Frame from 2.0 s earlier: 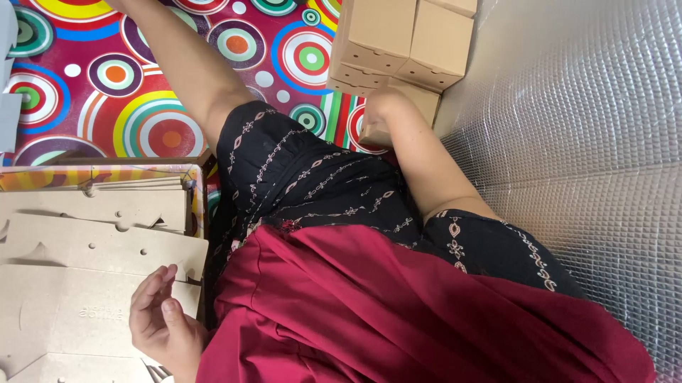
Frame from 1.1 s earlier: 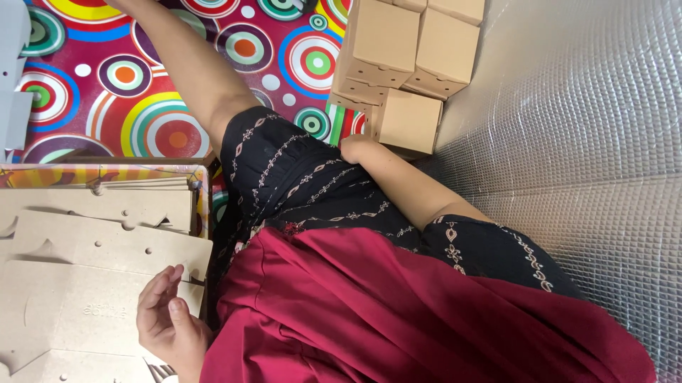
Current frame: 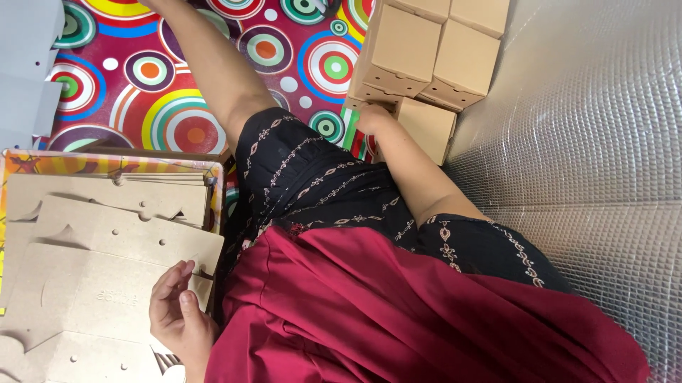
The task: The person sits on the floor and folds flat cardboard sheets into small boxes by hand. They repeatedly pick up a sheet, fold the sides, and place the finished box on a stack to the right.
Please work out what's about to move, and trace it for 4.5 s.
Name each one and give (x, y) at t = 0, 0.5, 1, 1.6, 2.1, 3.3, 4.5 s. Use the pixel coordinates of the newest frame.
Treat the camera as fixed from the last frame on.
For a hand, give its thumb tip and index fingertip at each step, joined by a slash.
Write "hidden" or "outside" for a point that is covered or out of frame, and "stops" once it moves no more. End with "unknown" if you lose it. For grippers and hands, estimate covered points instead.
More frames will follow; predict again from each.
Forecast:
brown fold-up cardboard box: (107, 296) (107, 296) (107, 296) (86, 369) outside outside outside
left hand: (187, 292)/(177, 273) (187, 291)/(177, 273) (181, 298)/(159, 292) (219, 317)/(168, 304) (164, 323)/(167, 322) (167, 303)/(168, 298) outside
right hand: (358, 122)/(361, 109) (359, 152)/(359, 151) (338, 139)/(341, 139) (230, 238)/(202, 232) (193, 251)/(197, 252) (149, 299)/(150, 309) (123, 272)/(96, 291)

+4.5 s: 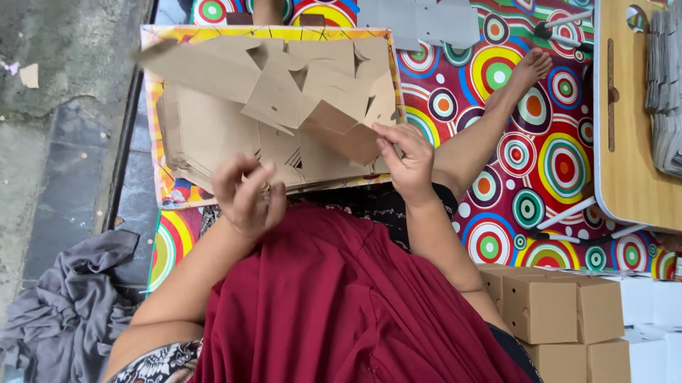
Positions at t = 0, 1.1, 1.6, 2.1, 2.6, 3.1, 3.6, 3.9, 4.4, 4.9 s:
brown fold-up cardboard box: (286, 94) (309, 108) (301, 96) (304, 88) (291, 103) (290, 103) (292, 105) stops
left hand: (276, 180)/(272, 164) (307, 150)/(309, 145) (281, 142)/(274, 135) (324, 163)/(313, 110) (340, 175)/(335, 128) (337, 176)/(334, 129) (340, 175)/(336, 131) (340, 177)/(339, 127) (339, 179)/(341, 132) (335, 184)/(334, 139)
right hand: (379, 137)/(372, 124) (324, 166)/(317, 162) (342, 117)/(346, 104) (327, 145)/(318, 116) (338, 155)/(336, 147) (404, 138)/(408, 141) (376, 139)/(374, 138) (367, 136)/(365, 136) (347, 132)/(346, 129) (342, 91)/(345, 64)

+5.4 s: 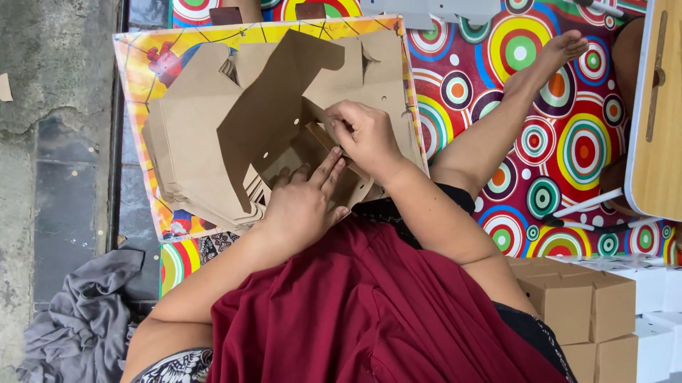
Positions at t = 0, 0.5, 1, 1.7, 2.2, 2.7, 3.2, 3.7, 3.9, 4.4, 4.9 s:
brown fold-up cardboard box: (298, 138) (323, 164) (312, 173) (308, 180) (307, 176) (305, 185) (306, 182) (306, 179) (304, 177) (305, 172) (306, 166)
left hand: (345, 213)/(339, 162) (343, 241)/(350, 225) (261, 201)/(253, 191) (269, 197)/(250, 157) (272, 205)/(258, 171) (288, 229)/(259, 181) (295, 230)/(279, 195) (296, 227)/(288, 200) (290, 219)/(276, 194) (295, 217)/(284, 197) (287, 211)/(256, 178)
right hand: (334, 119)/(326, 116) (369, 123)/(365, 116) (363, 119)/(357, 117) (348, 161)/(334, 116) (346, 167)/(335, 132) (363, 194)/(340, 137) (352, 206)/(338, 157) (344, 209)/(336, 161) (343, 205)/(334, 160) (343, 199)/(335, 158) (341, 202)/(339, 176)

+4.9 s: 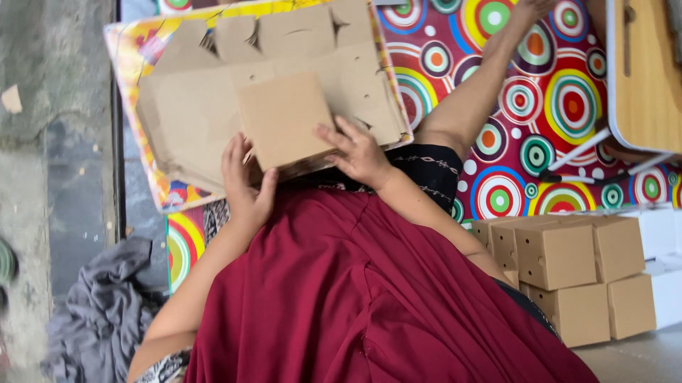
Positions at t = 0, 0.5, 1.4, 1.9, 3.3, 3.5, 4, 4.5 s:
brown fold-up cardboard box: (286, 122) (360, 132) (571, 240) (518, 296) (543, 285) stops
left hand: (274, 170)/(240, 136) (298, 167)/(285, 113) (346, 146)/(354, 120) (334, 155)/(344, 129) (337, 158)/(341, 121) (321, 172)/(320, 117) (312, 168)/(311, 127) (309, 175)/(311, 126)
right hand: (324, 157)/(318, 130) (379, 171)/(409, 116) (538, 239)/(549, 224) (537, 310)/(549, 312) (440, 218)/(448, 237) (441, 171)/(448, 172) (405, 139)/(402, 119) (402, 137)/(397, 116)

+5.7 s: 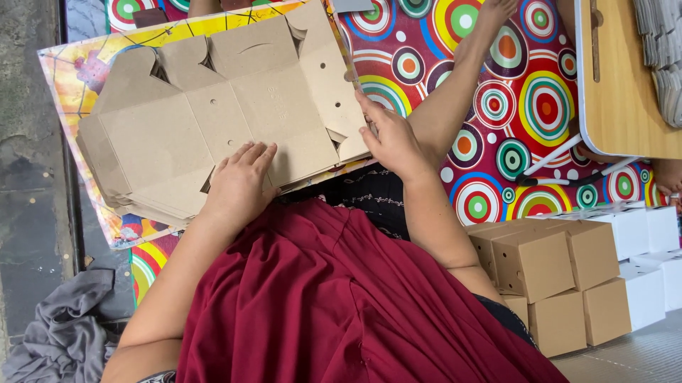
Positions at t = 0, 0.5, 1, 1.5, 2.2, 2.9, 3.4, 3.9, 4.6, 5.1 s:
brown fold-up cardboard box: (234, 117) (234, 117) (229, 117) (223, 119) (225, 133) (222, 134) (224, 132) (217, 115) (222, 109) (221, 114)
left hand: (275, 193)/(274, 149) (275, 193)/(274, 148) (275, 192)/(274, 148) (284, 192)/(278, 148) (276, 167)/(274, 169) (275, 169)/(280, 170) (221, 190)/(211, 173) (182, 156)/(135, 132) (193, 148)/(197, 142) (249, 148)/(257, 141)
right hand: (363, 129)/(357, 91) (360, 132)/(353, 99) (366, 124)/(356, 91) (359, 118)/(358, 115) (304, 156)/(300, 152) (299, 171)/(295, 178) (330, 140)/(317, 134) (306, 160)/(297, 155) (306, 145)/(289, 145) (291, 155)/(279, 154)

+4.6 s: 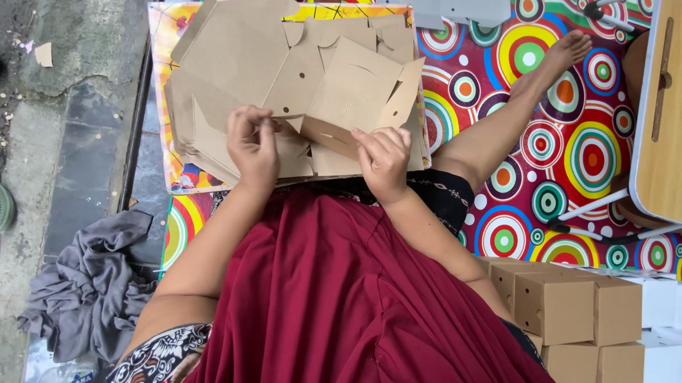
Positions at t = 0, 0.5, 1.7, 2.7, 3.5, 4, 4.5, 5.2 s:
brown fold-up cardboard box: (304, 85) (303, 90) (308, 84) (311, 94) (304, 99) (301, 93) (305, 96) (315, 100)
left hand: (263, 117)/(269, 112) (313, 128)/(322, 123) (319, 141)/(310, 142) (307, 157)/(308, 156) (347, 173)/(352, 122) (345, 175)/(339, 126) (347, 175)/(341, 123) (352, 163)/(335, 107)
right hand: (365, 137)/(351, 132) (350, 143)/(340, 139) (358, 126)/(343, 110) (376, 86)/(356, 66) (364, 94)/(347, 82) (362, 80)/(342, 67) (360, 99)/(347, 98) (364, 108)/(364, 112)

